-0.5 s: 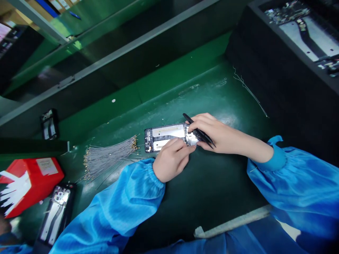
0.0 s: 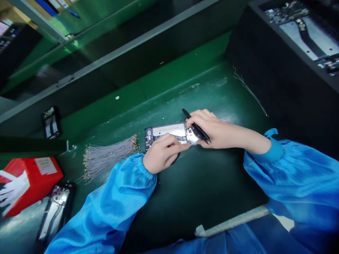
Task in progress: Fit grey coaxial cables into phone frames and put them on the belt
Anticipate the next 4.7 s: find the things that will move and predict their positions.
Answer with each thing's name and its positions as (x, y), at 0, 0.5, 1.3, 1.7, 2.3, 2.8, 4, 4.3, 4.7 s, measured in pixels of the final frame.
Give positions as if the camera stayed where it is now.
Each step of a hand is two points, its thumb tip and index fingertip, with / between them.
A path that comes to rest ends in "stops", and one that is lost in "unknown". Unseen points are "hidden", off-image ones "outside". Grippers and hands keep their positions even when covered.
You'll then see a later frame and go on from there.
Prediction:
black tweezers: (197, 127) (196, 127) (192, 126) (191, 124) (188, 125) (188, 126) (187, 128) (187, 128) (186, 125)
left hand: (180, 149)/(190, 146) (180, 148)/(190, 146) (178, 148)/(188, 147) (178, 148)/(187, 150) (178, 148)/(186, 150) (178, 145)/(183, 146) (178, 145)/(182, 147) (177, 147)/(182, 150) (172, 145)/(177, 144)
right hand: (201, 139)/(189, 130) (199, 140)/(189, 130) (193, 140)/(187, 129) (190, 141)/(186, 127) (190, 141)/(185, 127) (186, 142)/(185, 129) (188, 139)/(182, 130) (189, 141)/(182, 130) (180, 140)/(180, 128)

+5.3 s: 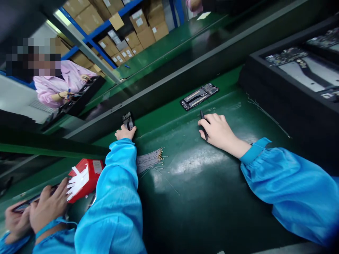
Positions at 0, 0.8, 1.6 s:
black phone frame with silver plate: (128, 123) (195, 144) (200, 143)
black tweezers: (204, 126) (188, 149) (192, 144)
left hand: (136, 127)/(123, 126) (179, 193)/(180, 193) (179, 154)/(181, 157)
right hand: (202, 130)/(200, 126) (190, 159)/(190, 156) (187, 149)/(183, 149)

